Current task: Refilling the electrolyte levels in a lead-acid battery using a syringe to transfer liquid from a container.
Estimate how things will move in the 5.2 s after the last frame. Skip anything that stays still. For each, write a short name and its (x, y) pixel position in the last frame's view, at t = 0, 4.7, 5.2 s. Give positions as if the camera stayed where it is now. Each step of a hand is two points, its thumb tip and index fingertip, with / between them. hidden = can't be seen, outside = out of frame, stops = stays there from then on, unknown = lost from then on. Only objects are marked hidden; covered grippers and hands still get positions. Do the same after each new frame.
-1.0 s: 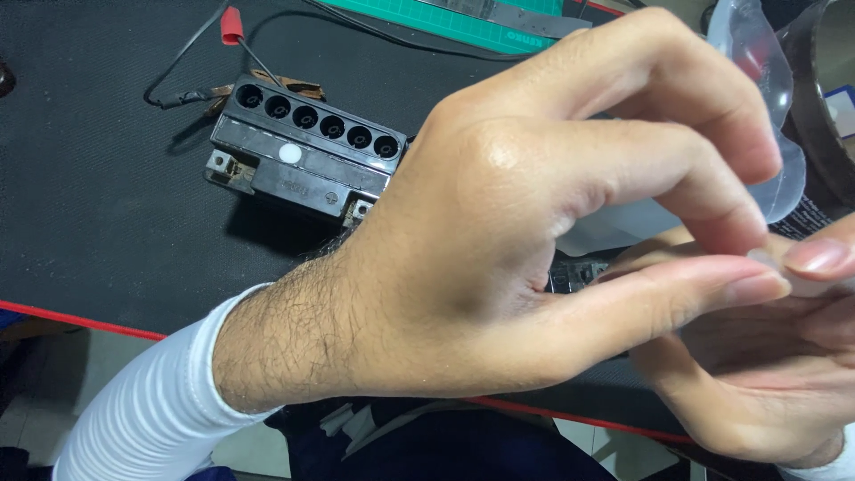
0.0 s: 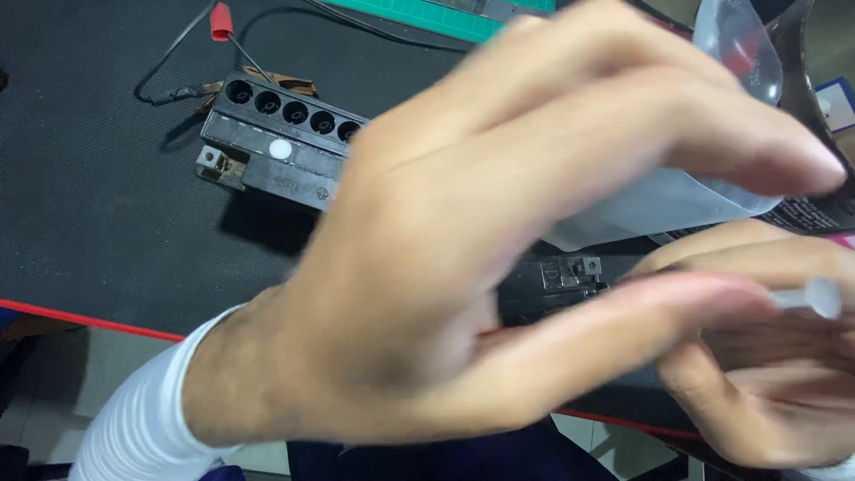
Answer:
clear plastic syringe: (788, 299) (601, 432) (729, 371)
right hand: (648, 342)/(670, 340) outside/(629, 448) (833, 427)/(817, 386)

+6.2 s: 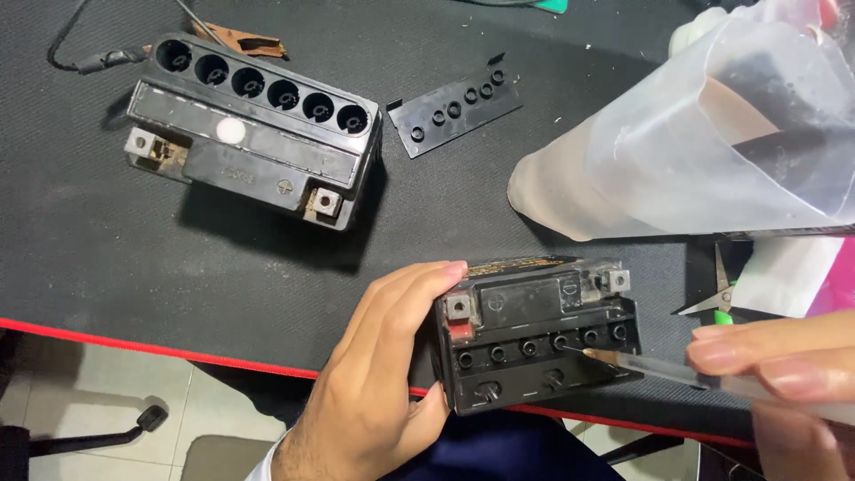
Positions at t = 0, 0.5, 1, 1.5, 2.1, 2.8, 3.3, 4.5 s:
clear plastic syringe: (708, 382) (709, 376) (804, 352) outside outside outside outside outside
small black battery with red terminal mark: (537, 337) (539, 334) (545, 317) (588, 318) stops
left hand: (445, 350)/(448, 274) (444, 353)/(450, 274) (456, 359)/(460, 251) (519, 390)/(500, 229) outside unknown
right hand: (798, 407)/(775, 369) (771, 383)/(747, 364) outside/(854, 364) outside (830, 116)/outside (792, 128)/outside (778, 145)/outside (823, 150)/outside

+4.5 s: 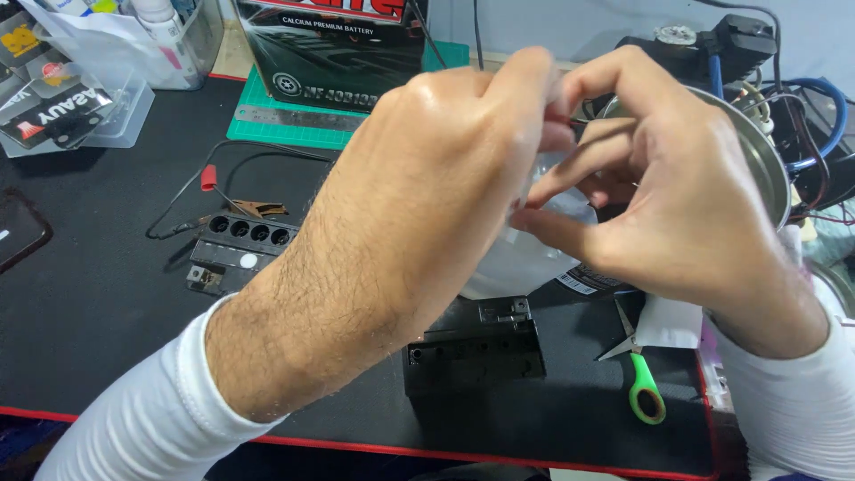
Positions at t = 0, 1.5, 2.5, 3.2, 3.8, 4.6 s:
clear plastic syringe: (518, 206) (527, 196) (535, 198) (539, 198) (534, 194) (540, 180)
left hand: (477, 177)/(520, 134) (546, 97)/(532, 95) (520, 176)/(538, 137) (522, 183)/(537, 145) (500, 212)/(541, 139) (552, 176)/(532, 165)
right hand: (501, 227)/(558, 127) (564, 199)/(634, 131) (541, 202)/(616, 142) (550, 207)/(608, 154) (549, 189)/(624, 136) (529, 197)/(602, 147)

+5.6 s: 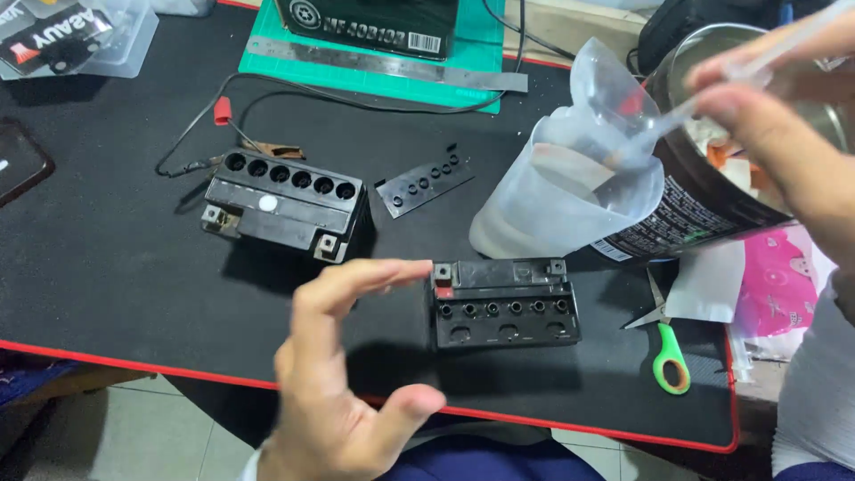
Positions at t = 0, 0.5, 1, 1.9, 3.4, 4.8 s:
clear plastic syringe: (715, 91) (729, 217) (563, 258) (554, 251) (556, 246) (564, 268)
left hand: (440, 395)/(392, 265) (468, 371)/(419, 252) (461, 365)/(422, 256) (456, 360)/(422, 256) (432, 347)/(422, 258) (446, 339)/(439, 262)
right hand: (709, 97)/(687, 86) (779, 214)/(758, 174) (547, 262)/(568, 249) (547, 254)/(560, 241) (551, 241)/(623, 177) (592, 271)/(613, 206)

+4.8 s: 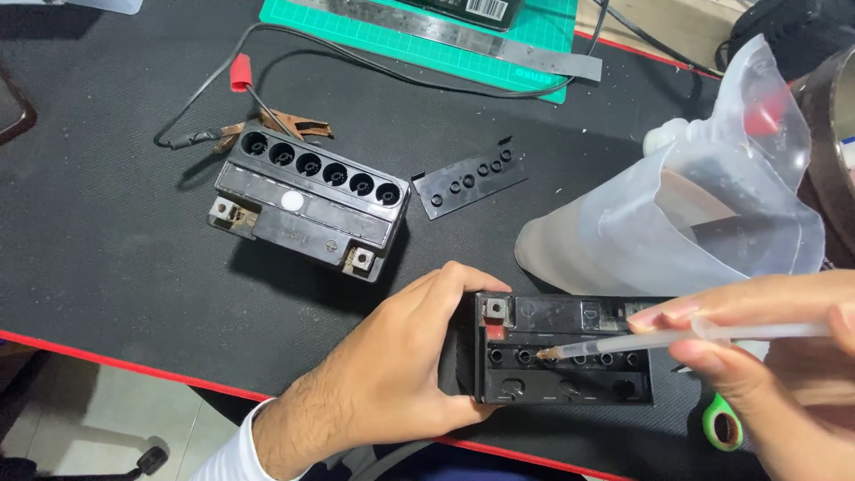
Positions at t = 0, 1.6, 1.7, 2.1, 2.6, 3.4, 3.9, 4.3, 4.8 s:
clear plastic syringe: (668, 338) hidden outside hidden hidden hidden hidden hidden hidden
small black battery with red terminal mark: (564, 351) hidden hidden (683, 378) stops
left hand: (497, 392)/(498, 299) (710, 291)/(741, 187) (786, 275)/(820, 177) (842, 233)/outside (831, 229)/(822, 176) outside outside/(832, 148) outside/(850, 154) outside/(848, 149)

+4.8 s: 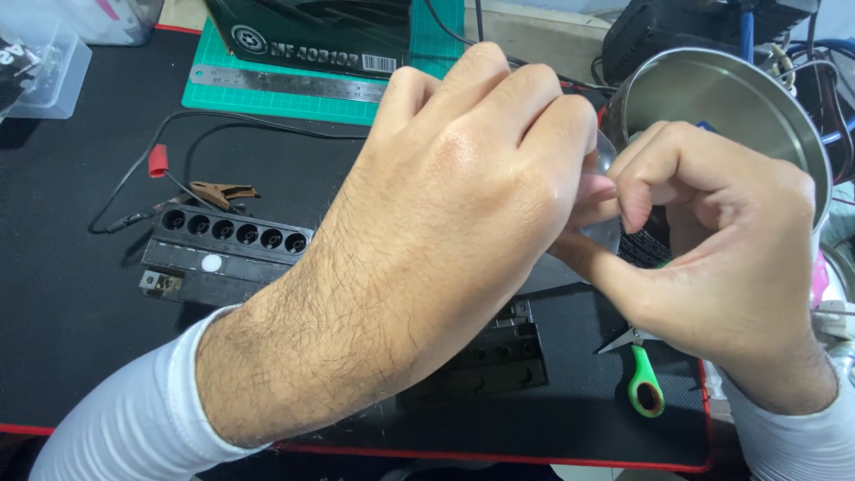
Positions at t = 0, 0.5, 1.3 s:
left hand: (604, 147)/(543, 170) (596, 141)/(543, 164) (601, 142)/(567, 176)
right hand: (539, 228)/(635, 232) (548, 221)/(633, 231) (558, 218)/(632, 225)

